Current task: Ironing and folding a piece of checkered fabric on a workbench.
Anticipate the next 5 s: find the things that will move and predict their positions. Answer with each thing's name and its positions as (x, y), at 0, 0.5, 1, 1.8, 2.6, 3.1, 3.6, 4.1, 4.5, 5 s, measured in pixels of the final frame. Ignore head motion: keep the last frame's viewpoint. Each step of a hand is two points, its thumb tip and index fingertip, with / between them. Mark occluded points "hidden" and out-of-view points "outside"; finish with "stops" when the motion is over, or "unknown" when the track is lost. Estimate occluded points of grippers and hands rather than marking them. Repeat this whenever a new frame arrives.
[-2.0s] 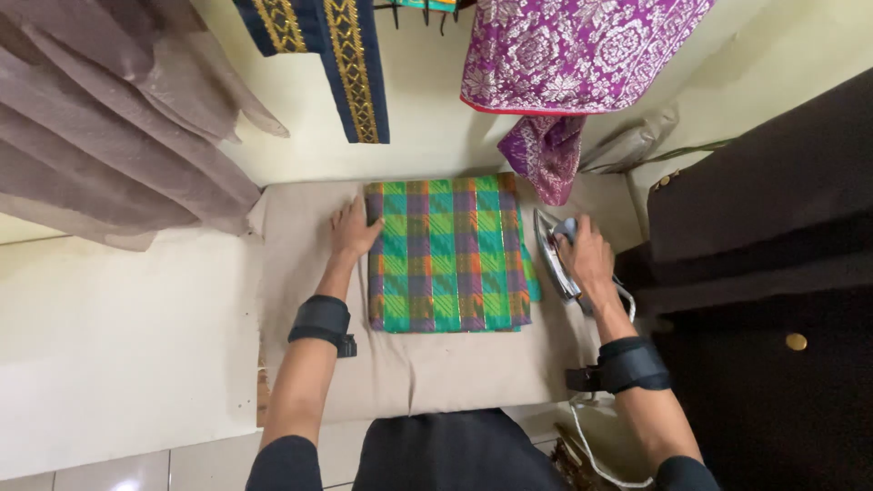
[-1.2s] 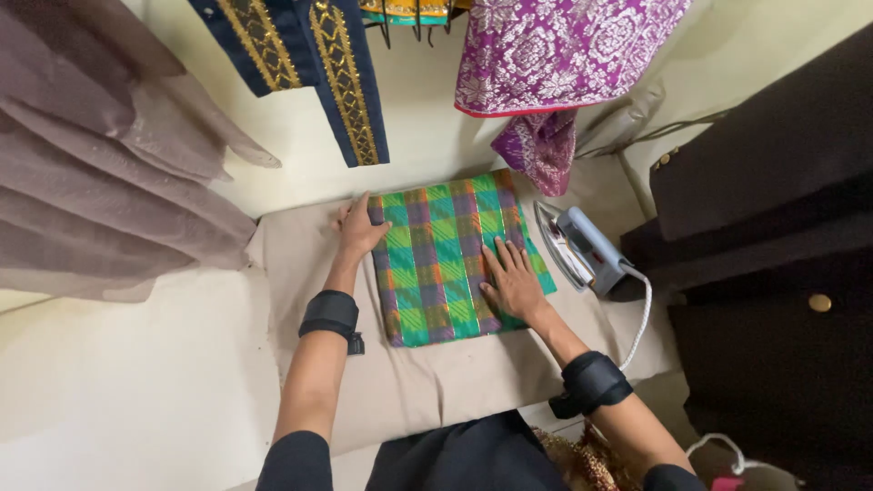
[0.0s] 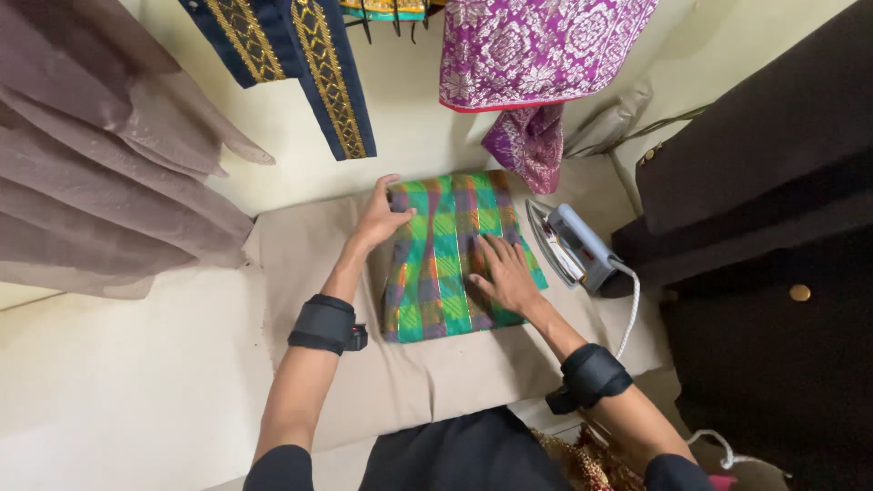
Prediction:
green and purple checkered fabric: (457, 256) (475, 266) (483, 270) (512, 274) (469, 265) (449, 263) stops
left hand: (412, 209)/(395, 174) (474, 197)/(455, 181) (451, 179)/(458, 176) (430, 195)/(456, 180) (388, 239)/(382, 219) (413, 264)/(373, 231) (433, 283)/(407, 244) (441, 300)/(417, 262) (437, 284)/(412, 260) (433, 237)/(402, 201)
right hand: (473, 278)/(482, 235) (468, 261)/(482, 227) (502, 235)/(500, 228) (559, 249)/(557, 253) (549, 197)/(540, 182) (487, 264)/(508, 216) (485, 281)/(495, 232) (489, 309)/(491, 265) (487, 305)/(492, 260) (461, 255)/(483, 214)

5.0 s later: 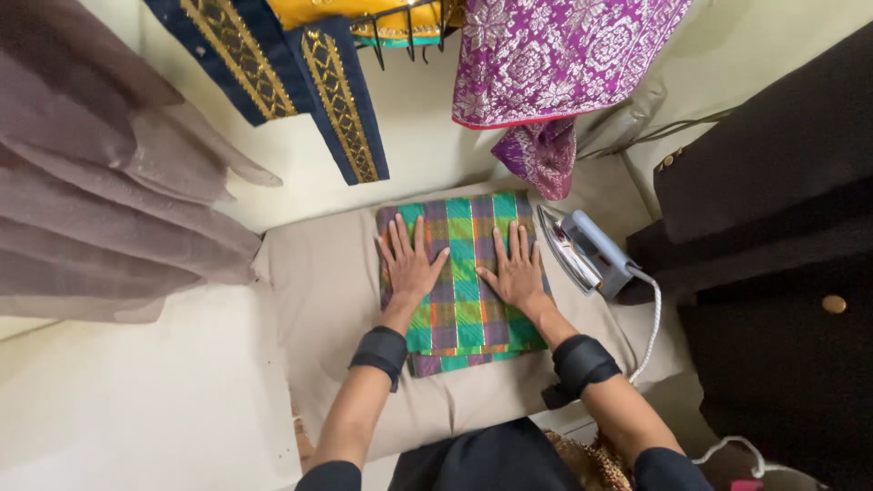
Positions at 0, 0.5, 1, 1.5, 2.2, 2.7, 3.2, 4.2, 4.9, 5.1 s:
blue-grey clothes iron: (588, 254) (588, 254) (586, 261) (524, 272) (499, 250) (505, 242) (518, 262) (523, 279) (517, 270) (523, 253)
left hand: (449, 251)/(417, 215) (452, 262)/(423, 225) (468, 279)/(442, 238) (468, 278)/(441, 237) (467, 277)/(441, 237) (469, 282)/(441, 239) (465, 316)/(439, 241) (463, 315)/(438, 237) (464, 313)/(438, 244) (462, 314)/(439, 245)
right hand: (477, 269)/(499, 228) (523, 248)/(540, 203) (585, 243)/(588, 213) (533, 263)/(533, 227) (498, 238)/(499, 202) (506, 222)/(509, 187) (521, 248)/(527, 208) (525, 265)/(531, 226) (521, 252)/(523, 215) (531, 237)/(537, 198)

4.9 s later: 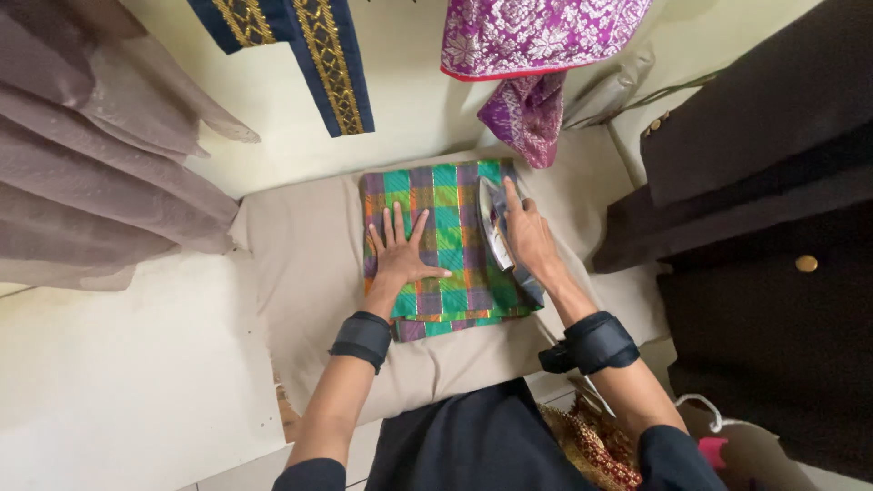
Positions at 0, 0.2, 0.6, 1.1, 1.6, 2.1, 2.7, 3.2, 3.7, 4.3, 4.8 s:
blue-grey clothes iron: (503, 235) (510, 218) (507, 230) (503, 220) (476, 209) (474, 207) (475, 206) (491, 214) (505, 199) (506, 242) (493, 251)
left hand: (449, 278)/(423, 209) (448, 280)/(424, 210) (449, 280)/(424, 210) (446, 229)/(418, 195) (452, 254)/(422, 183) (452, 254)/(422, 183) (452, 254)/(421, 184) (451, 255)/(422, 183) (452, 255)/(422, 184) (451, 255)/(422, 185) (449, 274)/(411, 218)
right hand: (508, 216)/(510, 178) (517, 201)/(524, 161) (511, 214)/(516, 176) (510, 208)/(517, 171) (472, 197)/(473, 161) (471, 192)/(471, 156) (472, 186)/(476, 154) (490, 198)/(493, 164) (506, 177)/(512, 143) (502, 220)/(505, 185) (488, 236)/(499, 214)

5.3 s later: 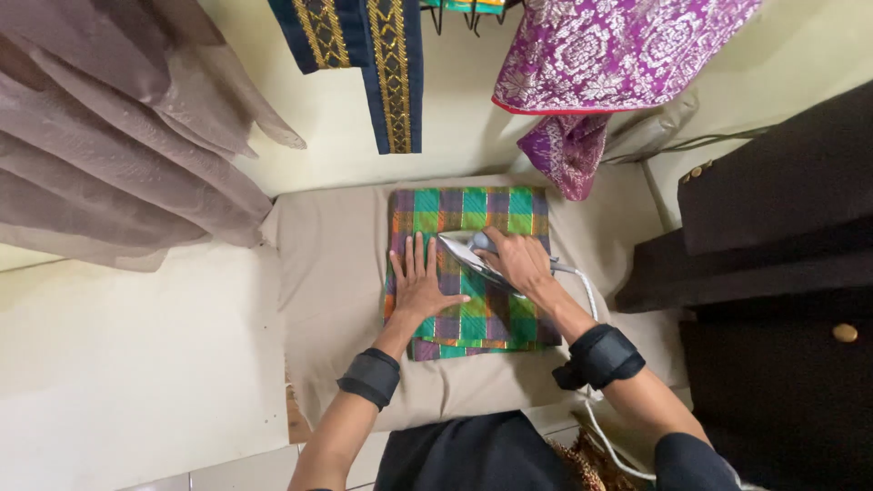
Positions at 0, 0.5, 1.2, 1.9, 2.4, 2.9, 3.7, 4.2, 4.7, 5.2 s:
blue-grey clothes iron: (486, 262) (486, 231) (487, 252) (449, 228) (459, 268) (487, 298) (508, 276) (524, 250) (513, 266) (522, 257)
left hand: (468, 302)/(428, 238) (470, 302)/(428, 238) (466, 301)/(426, 238) (457, 304)/(421, 248) (415, 273)/(394, 231) (446, 257)/(442, 222) (460, 290)/(440, 223) stops
right hand: (477, 254)/(486, 235) (475, 215)/(488, 197) (479, 241)/(492, 228) (434, 214)/(444, 190) (446, 263)/(449, 242) (478, 305)/(473, 286) (502, 273)/(508, 254) (513, 231)/(531, 219) (505, 255)/(514, 235) (518, 241)/(535, 228)

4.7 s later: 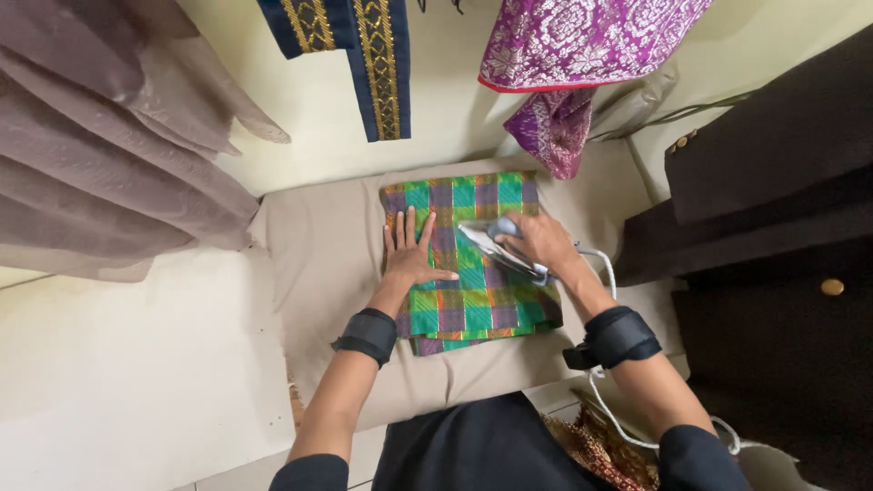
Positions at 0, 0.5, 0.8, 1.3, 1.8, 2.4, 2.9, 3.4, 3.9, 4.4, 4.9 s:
green and purple checkered fabric: (468, 261) (468, 261) (468, 261) (468, 261) (464, 258) (458, 253) (464, 254) (467, 241) (452, 249) (326, 292) (236, 308)
blue-grey clothes iron: (507, 250) (515, 240) (538, 238) (583, 239) (592, 232) stops
left hand: (456, 282)/(430, 213) (455, 282)/(430, 213) (456, 282)/(431, 214) (449, 264)/(424, 211) (414, 252)/(385, 248) (415, 249)/(392, 251) (415, 249)/(397, 247) (415, 255)/(389, 245) (390, 265)/(368, 269) (252, 316)/(228, 322) (156, 341)/(130, 340)
right hand: (499, 238)/(506, 217) (510, 224)/(526, 209) (544, 217)/(553, 195) (589, 215)/(598, 194) (526, 254)/(545, 219) (524, 233)/(534, 229) (533, 244)/(539, 232) (544, 238)/(550, 234) (532, 250)/(540, 247) (406, 291)/(416, 293) (314, 294)/(323, 289)

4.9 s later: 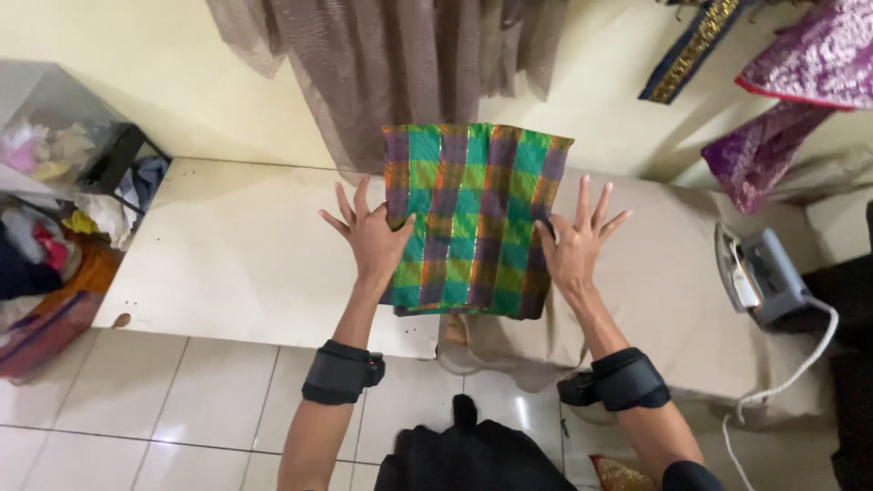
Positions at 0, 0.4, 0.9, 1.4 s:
green and purple checkered fabric: (471, 220) (415, 230) (370, 259) (364, 269)
left hand: (416, 221)/(394, 215) (365, 226)/(344, 224) (328, 252)/(313, 258) (353, 301)/(339, 255)
right hand: (539, 227)/(547, 226) (474, 230)/(482, 231) (416, 252)/(422, 243) (376, 285)/(395, 252)

